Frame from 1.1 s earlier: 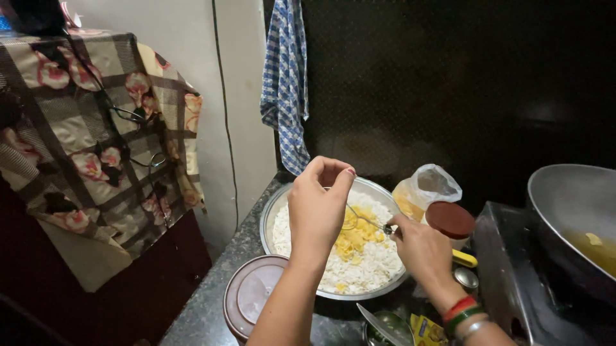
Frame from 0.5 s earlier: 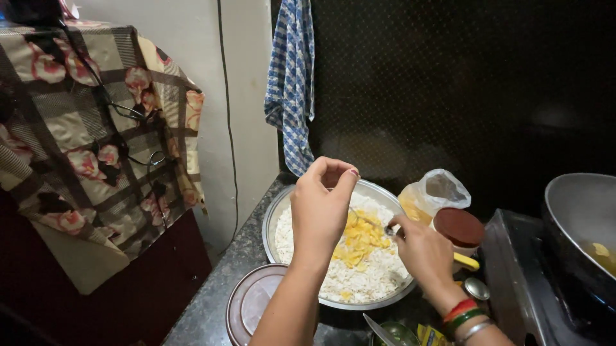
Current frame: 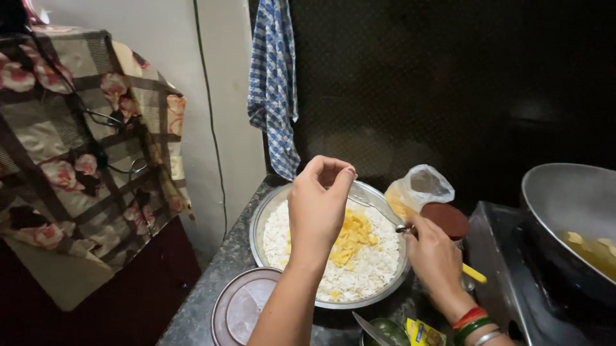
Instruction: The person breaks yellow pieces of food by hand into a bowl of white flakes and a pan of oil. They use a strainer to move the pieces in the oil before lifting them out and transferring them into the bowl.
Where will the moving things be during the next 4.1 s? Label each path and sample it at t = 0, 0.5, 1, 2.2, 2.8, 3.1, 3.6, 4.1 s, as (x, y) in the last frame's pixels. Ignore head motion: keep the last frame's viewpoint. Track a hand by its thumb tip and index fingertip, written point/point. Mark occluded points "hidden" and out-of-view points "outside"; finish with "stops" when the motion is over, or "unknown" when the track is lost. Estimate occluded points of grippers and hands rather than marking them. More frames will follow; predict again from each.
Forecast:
wire strainer with yellow handle: (393, 221) (382, 244) (369, 254) stops
left hand: (348, 169)/(347, 171) (375, 173)/(369, 174) (374, 195)/(369, 194) (375, 191)/(372, 194) (383, 201)/(379, 203) stops
right hand: (406, 235)/(409, 224) (392, 255)/(391, 243) (376, 232)/(382, 217) (420, 199)/(424, 199) (414, 206)/(419, 213) (408, 206)/(408, 212) (404, 195)/(400, 203) (404, 192)/(403, 200)

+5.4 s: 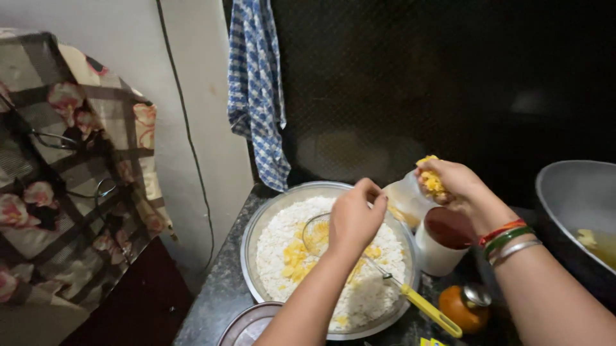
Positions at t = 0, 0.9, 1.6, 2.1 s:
handful of yellow flakes: (430, 178) outside outside outside
left hand: (385, 198)/(379, 198) outside outside outside
right hand: (421, 163)/(419, 173) outside outside outside

